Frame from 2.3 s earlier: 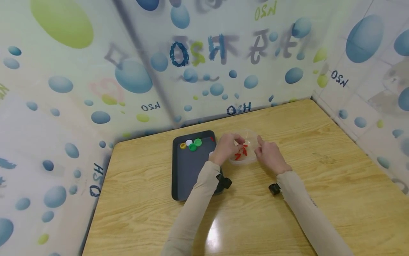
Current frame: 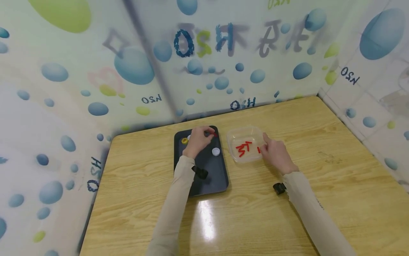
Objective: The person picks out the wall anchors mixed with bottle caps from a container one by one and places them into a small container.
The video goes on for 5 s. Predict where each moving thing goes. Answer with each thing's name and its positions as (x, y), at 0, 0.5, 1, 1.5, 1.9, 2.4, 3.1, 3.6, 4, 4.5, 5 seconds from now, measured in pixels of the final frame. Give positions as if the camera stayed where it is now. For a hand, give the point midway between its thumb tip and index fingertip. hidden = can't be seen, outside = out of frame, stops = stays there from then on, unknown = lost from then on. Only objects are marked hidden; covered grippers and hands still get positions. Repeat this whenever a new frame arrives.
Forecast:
red wall anchor: (215, 134) (215, 134) (215, 134) (214, 136) (214, 137) (214, 138) (213, 138) (213, 137) (216, 135) (222, 134) (231, 135)
left hand: (211, 134) (212, 134) (211, 134) (211, 136) (212, 137) (210, 138) (207, 137) (207, 137) (211, 135) (217, 134) (225, 135)

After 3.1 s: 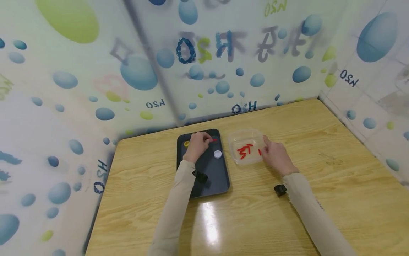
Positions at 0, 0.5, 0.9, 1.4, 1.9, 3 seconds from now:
red wall anchor: (214, 140) (214, 139) (217, 137) (223, 137) (232, 137) (247, 143)
left hand: (208, 140) (209, 140) (212, 137) (218, 137) (226, 137) (241, 142)

